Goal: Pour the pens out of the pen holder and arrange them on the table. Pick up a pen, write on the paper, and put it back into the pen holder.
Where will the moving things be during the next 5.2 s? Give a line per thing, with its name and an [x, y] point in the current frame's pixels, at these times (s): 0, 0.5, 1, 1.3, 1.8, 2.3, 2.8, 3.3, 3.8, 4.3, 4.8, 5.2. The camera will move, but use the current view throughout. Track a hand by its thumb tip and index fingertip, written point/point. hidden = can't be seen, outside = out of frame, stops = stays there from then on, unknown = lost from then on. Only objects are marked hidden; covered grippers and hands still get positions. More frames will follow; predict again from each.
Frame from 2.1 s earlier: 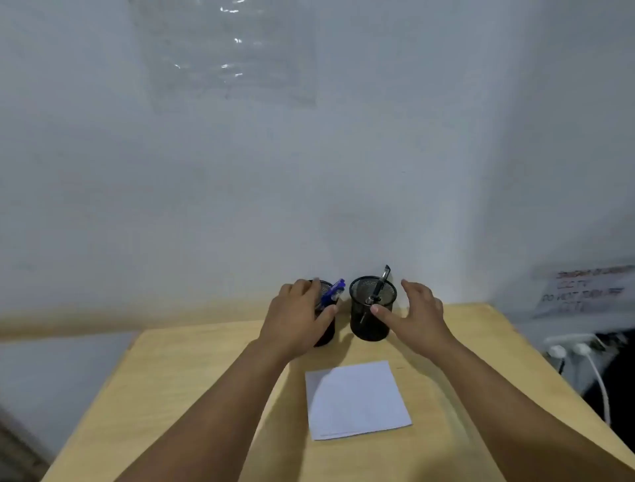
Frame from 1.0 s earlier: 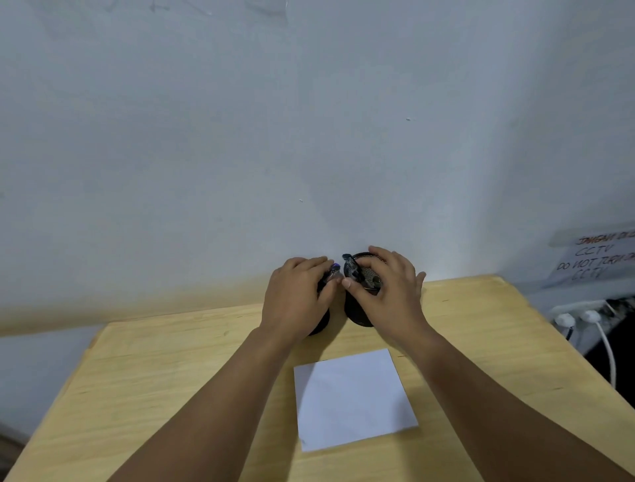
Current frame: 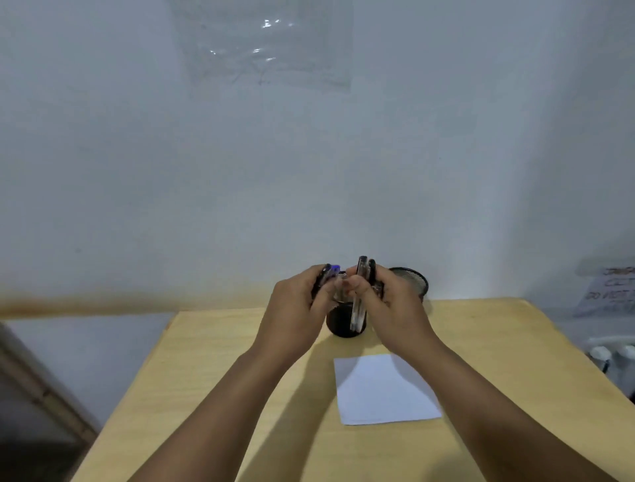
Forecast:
black gel pen: hidden hidden [262, 416] [262, 416] [259, 418] [373, 353] [402, 383] [427, 362] [413, 381] [441, 421] [450, 408] [409, 390]
blue gel pen: [329, 278] [242, 432] [241, 422] [239, 428] [238, 418] stops
blue gel pen: [333, 274] [253, 428] [249, 414] stops
black gel pen: [359, 294] [303, 428] [275, 443] stops
bunch of pens: [324, 281] [254, 422] [254, 416] [254, 421] [263, 409] stops
black pen cap: hidden hidden hidden hidden hidden [344, 382] [353, 400] [314, 363] [320, 373] [331, 376] [341, 388] [341, 388]
white paper: [385, 390] [385, 390] [385, 390] [385, 390] [385, 390] [385, 390] [385, 390] [385, 390] [385, 390] [399, 432] [407, 442] [412, 441]
left hand: [338, 278]/[341, 284] [266, 363]/[248, 392] [247, 375]/[248, 369] [250, 401]/[254, 396] [259, 387]/[256, 392] [347, 392]/[346, 386] [348, 401]/[355, 414] [309, 366]/[317, 362] [319, 388]/[316, 396] [333, 386]/[325, 373] [373, 460]/[356, 413] [373, 465]/[355, 421]
right hand: [352, 276]/[344, 276] [265, 370]/[273, 392] [298, 387]/[295, 385] [275, 394]/[257, 389] [271, 385]/[263, 383] [362, 367]/[352, 376] [370, 383]/[361, 396] [399, 357]/[390, 366] [382, 376]/[373, 387] [409, 406]/[394, 415] [401, 408]/[402, 400] [367, 397]/[370, 390]

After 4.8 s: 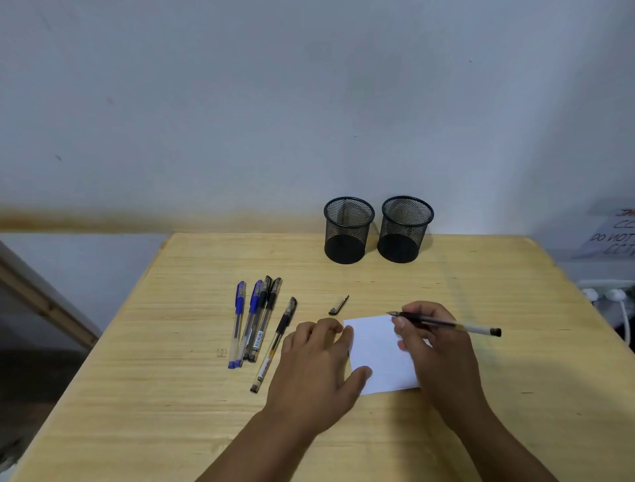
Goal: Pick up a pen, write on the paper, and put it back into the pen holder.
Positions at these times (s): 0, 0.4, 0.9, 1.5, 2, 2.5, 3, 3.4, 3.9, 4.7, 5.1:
black gel pen: [446, 324] [405, 308] [404, 304] [401, 303] [396, 305] [397, 305] [396, 306] [399, 304] [400, 302] [416, 300] [417, 303]
left hand: [366, 364]/[352, 327] [365, 369]/[351, 333] [364, 377]/[350, 334] [364, 381]/[348, 344] [365, 380]/[349, 345] [364, 381]/[350, 347] [366, 381]/[351, 347] [365, 380]/[351, 345] [365, 380]/[351, 343] [368, 381]/[354, 339] [366, 380]/[354, 333]
right hand: [397, 323]/[398, 315] [364, 314]/[367, 307] [361, 314]/[365, 313] [358, 313]/[367, 311] [354, 315]/[365, 314] [356, 316]/[366, 314] [354, 319]/[365, 318] [356, 316]/[366, 314] [359, 313]/[370, 312] [381, 301]/[381, 303] [385, 306]/[386, 305]

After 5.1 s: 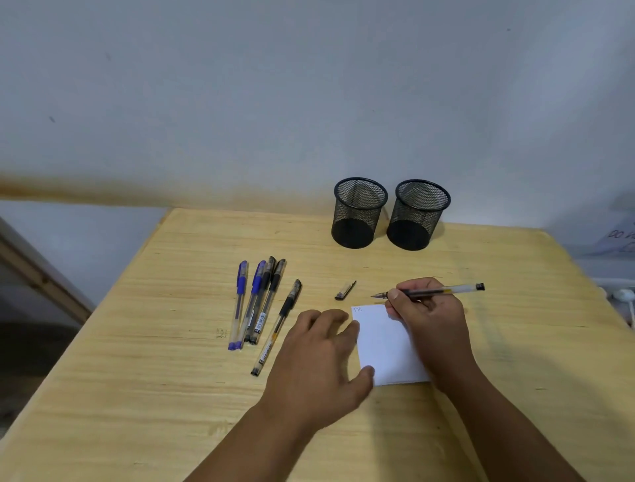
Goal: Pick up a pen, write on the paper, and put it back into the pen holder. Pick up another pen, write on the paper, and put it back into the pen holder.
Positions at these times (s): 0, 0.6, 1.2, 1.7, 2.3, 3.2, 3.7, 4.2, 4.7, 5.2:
black gel pen: [430, 291] [446, 295] [442, 285] [414, 298] [399, 256] [375, 200] stops
blue gel pen: [238, 305] [238, 305] [238, 305] [238, 305] [238, 305] [238, 305] [238, 305] [238, 305] [228, 310] [270, 313]
black pen cap: [345, 290] [346, 291] [350, 304] [358, 309] [366, 288] hidden hidden hidden hidden hidden
left hand: [372, 368]/[360, 319] [343, 294]/[335, 303] [341, 304]/[348, 291] [355, 315]/[358, 305] [374, 300]/[363, 281] [375, 218]/[351, 193] [343, 231]/[327, 202] [255, 266]/[239, 251] [227, 270]/[220, 255] [247, 272]/[243, 259]
right hand: [395, 293]/[396, 292] [406, 294]/[412, 293] [402, 291]/[409, 286] [379, 304]/[384, 303] [386, 268]/[394, 270] [379, 193]/[378, 196] [369, 187]/[368, 178] [294, 285]/[282, 287] [245, 303]/[238, 303] [259, 310]/[262, 302]

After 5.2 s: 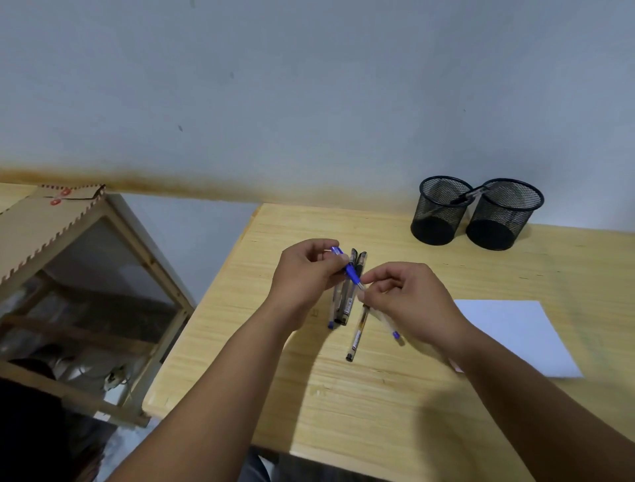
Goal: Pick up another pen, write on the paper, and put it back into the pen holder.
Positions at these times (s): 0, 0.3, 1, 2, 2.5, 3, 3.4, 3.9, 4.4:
blue gel pen: [367, 296] [412, 289] [446, 302] [543, 332] [509, 301] [519, 304] [510, 303] stops
blue pen cap: [338, 255] [395, 274] [433, 287] [409, 295] stops
left hand: [345, 259]/[341, 248] [398, 281]/[390, 268] [432, 289]/[428, 279] [469, 356]/[449, 321] [468, 363]/[447, 314] [469, 364]/[448, 327] stops
right hand: [358, 292]/[360, 286] [420, 294]/[417, 293] [439, 297]/[447, 306] [508, 314]/[511, 298] [475, 295]/[477, 287] [475, 297]/[480, 292] [467, 296]/[471, 294] stops

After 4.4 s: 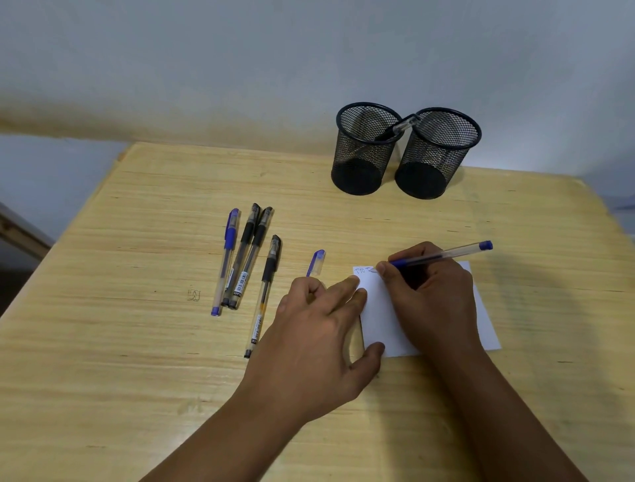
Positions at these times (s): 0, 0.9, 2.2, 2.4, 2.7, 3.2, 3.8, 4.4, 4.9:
blue gel pen: [435, 256] [439, 251] [475, 262] [483, 275] [503, 286] [536, 295] [502, 302] [483, 306] [467, 192]
blue pen cap: [316, 263] [316, 263] [316, 263] [316, 263] [318, 257] [366, 262] [397, 295] [398, 301] [451, 254]
left hand: [380, 343]/[362, 298] [380, 343]/[362, 296] [378, 329]/[371, 284] [321, 265]/[330, 238] [322, 252]/[318, 253] [368, 254]/[355, 256] [405, 304]/[390, 282] [406, 303]/[406, 294] [394, 234]/[386, 219]
right hand: [382, 262]/[388, 262] [388, 256]/[393, 257] [424, 263]/[429, 265] [429, 278]/[434, 279] [450, 289]/[454, 287] [461, 299]/[473, 286] [429, 310]/[441, 298] [439, 316]/[424, 298] [460, 224]/[468, 211]

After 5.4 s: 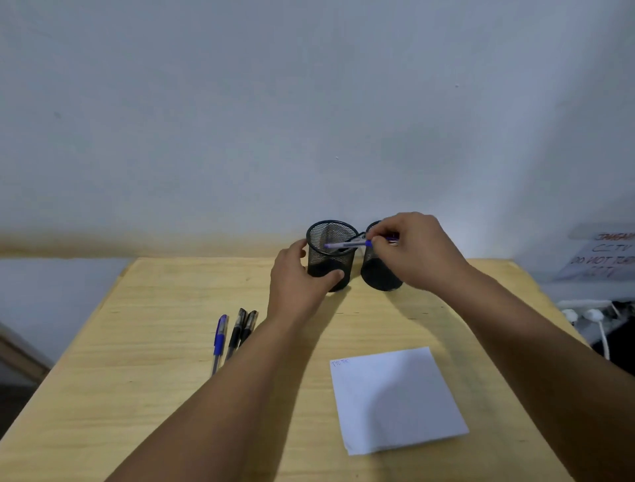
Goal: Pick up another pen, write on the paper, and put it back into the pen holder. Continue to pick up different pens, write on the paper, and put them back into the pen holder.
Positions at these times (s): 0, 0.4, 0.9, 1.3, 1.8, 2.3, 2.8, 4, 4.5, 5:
blue gel pen: [362, 242] [333, 258] [345, 249] stops
blue gel pen: [218, 346] [218, 346] [218, 346] [218, 346] [214, 368] [262, 385] [352, 394] [357, 429] [377, 424] [402, 429]
blue pen cap: hidden hidden hidden hidden hidden [221, 364] [318, 390] [322, 425] [308, 391] [299, 362]
left hand: [343, 271]/[312, 239] [344, 267]/[317, 242] [282, 286]/[275, 266] [202, 321]/[226, 311] [202, 334]/[213, 319] [223, 365]/[227, 348] [318, 390]/[320, 377] [328, 422]/[333, 417] [302, 391]/[308, 384] [298, 358]/[301, 358]
right hand: [380, 237]/[365, 241] [345, 242]/[335, 244] [320, 278]/[316, 266] [209, 370]/[217, 370] [198, 372]/[215, 376] [264, 404]/[261, 405] [332, 402]/[331, 421] [336, 431]/[342, 443] [352, 420]/[360, 440] [389, 407]/[382, 385]

